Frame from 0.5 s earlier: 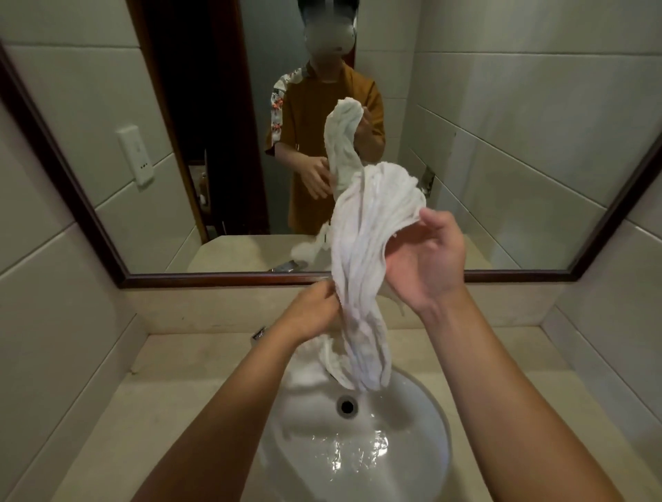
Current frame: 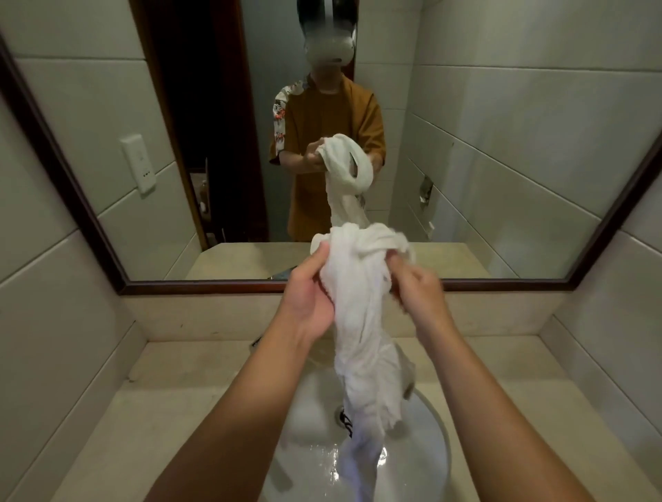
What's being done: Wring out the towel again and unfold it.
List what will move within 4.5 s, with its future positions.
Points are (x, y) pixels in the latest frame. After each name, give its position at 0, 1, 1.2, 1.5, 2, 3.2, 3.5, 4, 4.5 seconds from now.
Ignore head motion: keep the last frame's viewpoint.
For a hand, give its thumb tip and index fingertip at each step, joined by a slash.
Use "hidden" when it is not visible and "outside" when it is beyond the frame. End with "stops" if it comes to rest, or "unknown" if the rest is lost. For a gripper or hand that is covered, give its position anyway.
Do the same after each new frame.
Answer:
white towel with flower emblem: (364, 336) (355, 302) (353, 274) (342, 333) (350, 349) (346, 345) (341, 360) (320, 296) (333, 320)
left hand: (337, 245)/(354, 240) (347, 258)/(325, 226) (309, 215)/(308, 196) (303, 235)/(319, 234) (295, 257)/(309, 264) (236, 247)/(244, 245) (240, 255)/(255, 264) (162, 211)/(170, 227) (164, 244)/(142, 246)
right hand: (382, 249)/(384, 280) (366, 254)/(358, 252) (437, 219)/(417, 210) (413, 238)/(393, 245) (408, 282)/(388, 284) (409, 258)/(399, 266) (410, 278)/(408, 280) (460, 213)/(448, 214) (464, 210)/(450, 225)

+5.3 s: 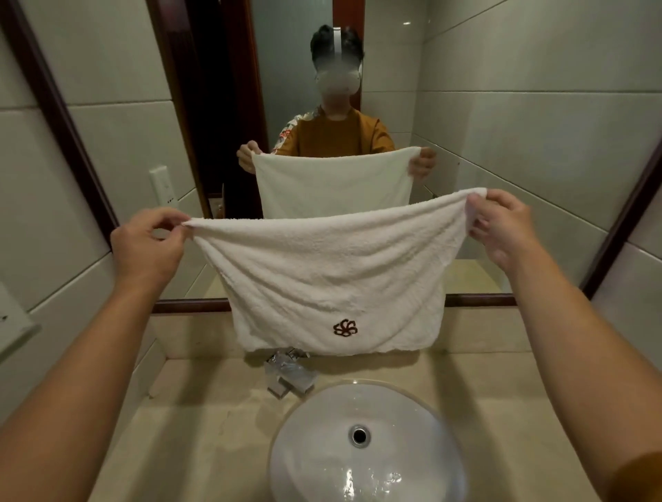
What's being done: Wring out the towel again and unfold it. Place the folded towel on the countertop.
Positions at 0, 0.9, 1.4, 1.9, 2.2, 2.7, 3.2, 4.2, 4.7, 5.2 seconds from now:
white towel with flower emblem: (336, 279) (344, 334) (339, 318) (329, 316) (324, 307) (315, 325) (199, 348) (221, 485) (222, 486) (197, 430)
left hand: (185, 223)/(187, 215) (288, 230)/(293, 228) (351, 226)/(346, 217) (321, 209)/(326, 209) (303, 204)/(308, 204) (232, 264)/(226, 247) (120, 306)/(117, 291) (143, 477)/(120, 488) outside (155, 428)/(156, 423)
right hand: (466, 198)/(473, 196) (407, 241)/(402, 226) (359, 215)/(347, 214) (351, 306)/(351, 275) (357, 314)/(364, 322) (369, 275)/(362, 233) (257, 299)/(258, 294) (256, 425)/(265, 418) (244, 471)/(257, 469) (229, 416)/(229, 416)

